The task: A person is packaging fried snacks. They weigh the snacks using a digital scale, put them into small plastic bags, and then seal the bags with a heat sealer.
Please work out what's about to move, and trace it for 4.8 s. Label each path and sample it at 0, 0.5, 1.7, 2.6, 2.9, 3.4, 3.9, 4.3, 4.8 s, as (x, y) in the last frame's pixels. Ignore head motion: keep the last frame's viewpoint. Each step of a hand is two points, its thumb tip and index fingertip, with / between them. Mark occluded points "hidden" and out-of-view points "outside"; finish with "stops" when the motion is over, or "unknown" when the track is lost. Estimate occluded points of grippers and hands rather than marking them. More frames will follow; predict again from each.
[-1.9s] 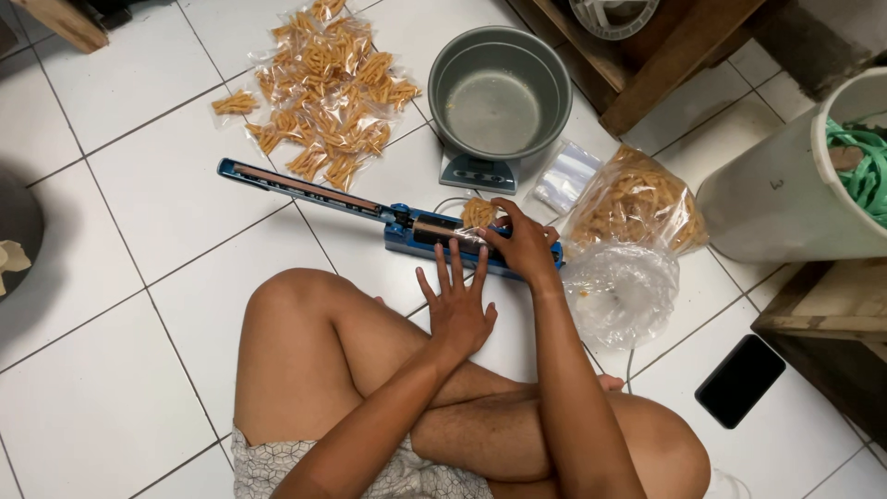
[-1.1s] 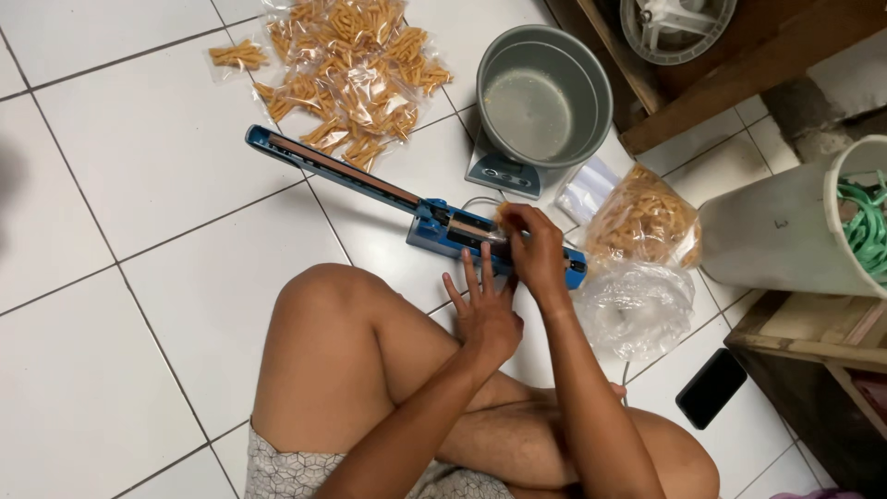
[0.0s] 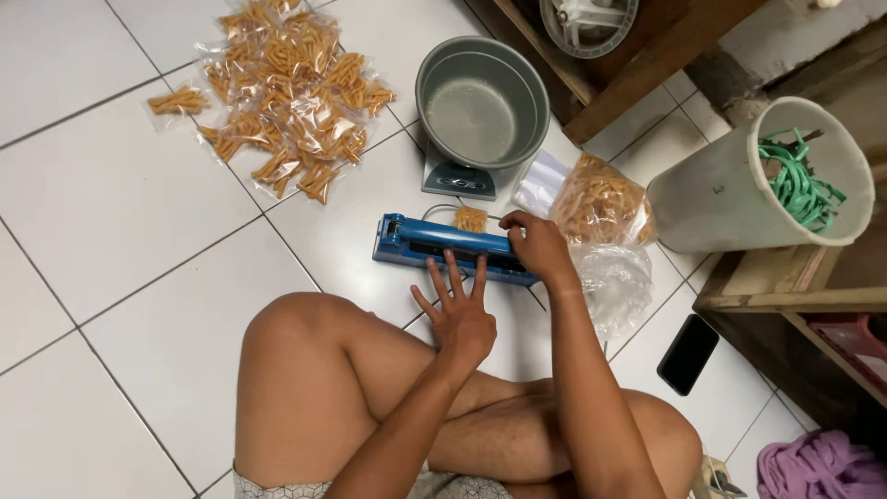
blue heat sealer with hinged arm: (457, 240) (456, 236) (457, 237) (392, 185) (290, 202) stops
small clear packet of snack sticks: (470, 222) (472, 217) (472, 219) (473, 221) (468, 224) (466, 218) (467, 270) (466, 277) (469, 267)
left hand: (483, 315)/(481, 259) (484, 267)/(454, 260) (462, 254)/(470, 259) (457, 259)/(466, 265) (447, 264)/(452, 266) (452, 253)/(467, 259) (471, 255)/(466, 257) (475, 261)/(472, 260) (478, 256)/(475, 256)
right hand: (512, 227)/(500, 228) (512, 224)/(502, 233) (511, 224)/(504, 231) (360, 202)/(366, 184) (343, 225)/(339, 205) (445, 231)/(469, 194) (473, 248)/(472, 221) (440, 248)/(441, 222) (513, 252)/(515, 237)

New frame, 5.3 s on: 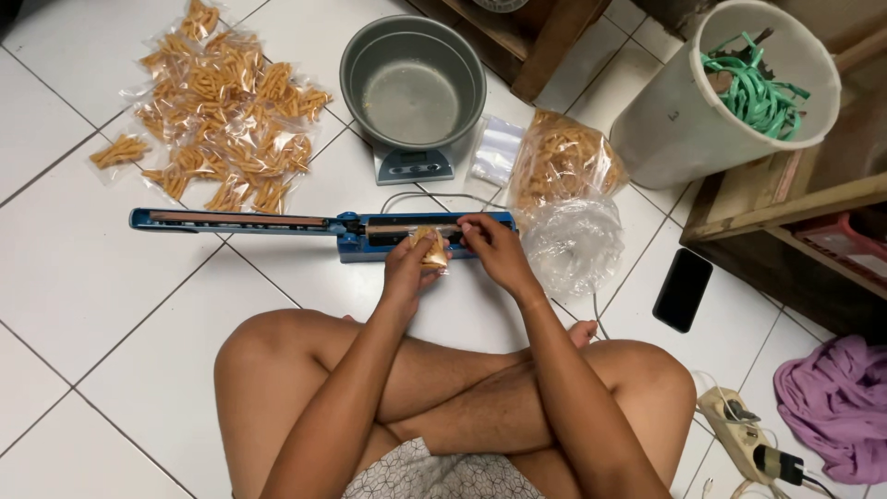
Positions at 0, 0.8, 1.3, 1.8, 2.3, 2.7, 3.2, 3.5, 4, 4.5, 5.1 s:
blue heat sealer with hinged arm: (238, 222) (238, 222) (238, 222) (243, 224) (368, 196) (416, 224) stops
left hand: (434, 234)/(436, 235) (447, 249)/(440, 246) (448, 248)/(438, 246) (443, 261)/(443, 253) (442, 255)/(441, 252) (447, 258)/(441, 252) (445, 252)/(441, 250) stops
right hand: (462, 228)/(455, 223) (444, 233)/(442, 214) (449, 221)/(443, 202) (306, 245)/(289, 201) (372, 172)/(384, 144) (464, 201)/(459, 192) (460, 201)/(455, 206) (461, 197)/(456, 205) stops

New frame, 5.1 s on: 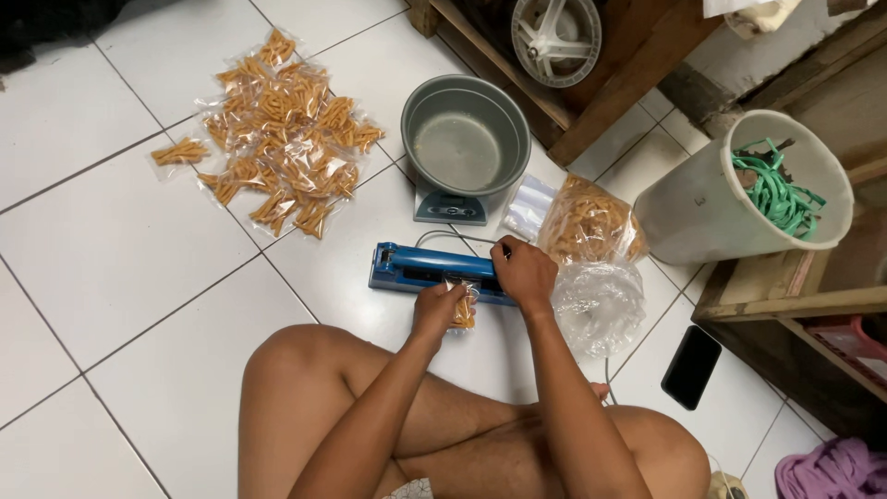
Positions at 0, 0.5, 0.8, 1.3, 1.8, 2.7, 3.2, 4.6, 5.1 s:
blue heat sealer with hinged arm: (449, 262) (461, 252) (398, 214) (297, 232) stops
small clear packet of snack sticks: (462, 308) (473, 305) (474, 305) (475, 305) (477, 305) (474, 303) (466, 305) (464, 296) (461, 288)
left hand: (481, 291)/(472, 294) (473, 292)/(472, 295) (454, 286)/(459, 292) (462, 292)/(465, 296) (471, 290)/(468, 290) (473, 290)/(471, 290) (477, 288)/(473, 290) (466, 263)/(469, 267) (458, 255)/(460, 252)
right hand: (498, 247)/(497, 251) (521, 232)/(546, 219) (376, 242)/(373, 219) (385, 251)/(374, 238) (460, 271)/(460, 264) (467, 273)/(469, 252) (481, 274)/(478, 262) (483, 255)/(480, 254) (474, 257)/(475, 255)

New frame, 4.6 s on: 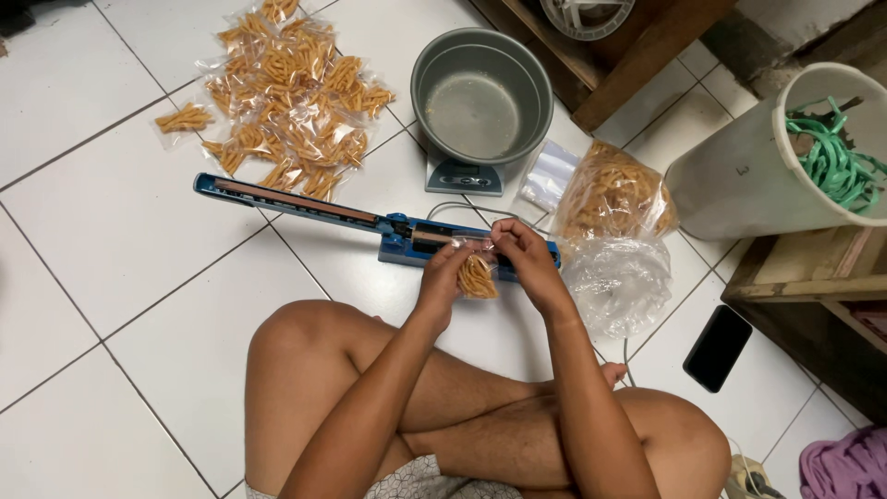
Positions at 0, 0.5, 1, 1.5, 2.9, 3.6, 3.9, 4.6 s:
small clear packet of snack sticks: (475, 273) (472, 265) (481, 260) (479, 240) (361, 61) stops
large clear bag of fried snacks: (617, 231) (617, 231) (617, 231) (617, 231) (617, 231) (620, 235) (609, 232) (599, 232)
left hand: (475, 242)/(479, 245) (467, 233)/(469, 230) (472, 235)/(469, 230) (424, 222)/(429, 215) (446, 226)/(463, 223) (587, 296)/(579, 279) (580, 288)/(574, 278) (572, 284)/(566, 273)
right hand: (493, 234)/(491, 232) (484, 236)/(485, 233) (491, 232)/(492, 227) (462, 252)/(467, 233) (491, 242)/(488, 220) (593, 298)/(585, 283) (562, 267)/(559, 274) (543, 269)/(541, 270)

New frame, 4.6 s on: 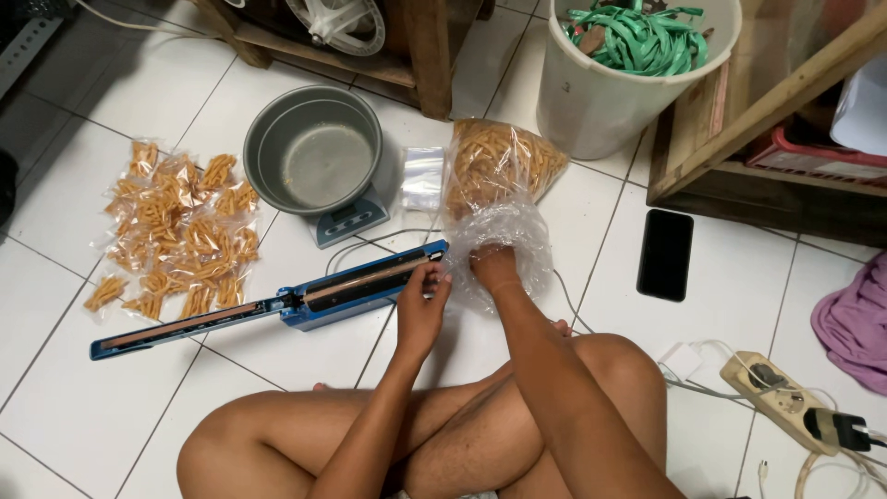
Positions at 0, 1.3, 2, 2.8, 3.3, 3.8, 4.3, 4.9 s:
left hand: (448, 276)/(443, 267) (451, 265)/(447, 259) (485, 282)/(470, 284) (485, 247)/(470, 262) (470, 256)/(471, 250) (483, 244)/(485, 246) (471, 247)/(477, 245) (475, 241)/(480, 237)
right hand: (474, 258)/(476, 259) (487, 255)/(493, 255) (490, 248)/(501, 254) (487, 257)/(494, 255) (479, 253)/(481, 256) (503, 233)/(503, 247) (481, 240)/(488, 249) (484, 232)/(490, 239)

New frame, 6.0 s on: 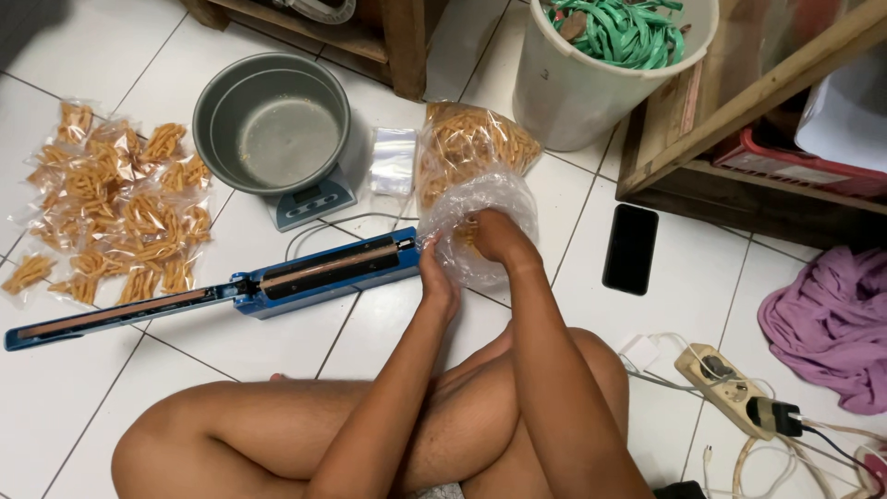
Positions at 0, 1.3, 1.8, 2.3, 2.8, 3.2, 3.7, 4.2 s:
large clear bag of fried snacks: (477, 180) (476, 184) (474, 183) (475, 179) (473, 175) (464, 183) (452, 180) (452, 180)
handful of fried snack sticks: (468, 233) (468, 237) (464, 233) (471, 210) (471, 219) (481, 211) (455, 212) (258, 139)
left hand: (435, 233)/(445, 225) (439, 224)/(453, 221) (436, 228)/(450, 226) (445, 237)/(451, 203) (426, 217)/(421, 180) (402, 227)/(407, 211) (269, 265)/(279, 252) (263, 231)/(268, 218)
right hand: (473, 233)/(468, 235) (475, 238)/(479, 241) (457, 235)/(467, 243) (459, 218)/(471, 218) (460, 219)/(469, 234) (460, 203)/(467, 219) (439, 208)/(449, 227) (246, 147)/(268, 160)

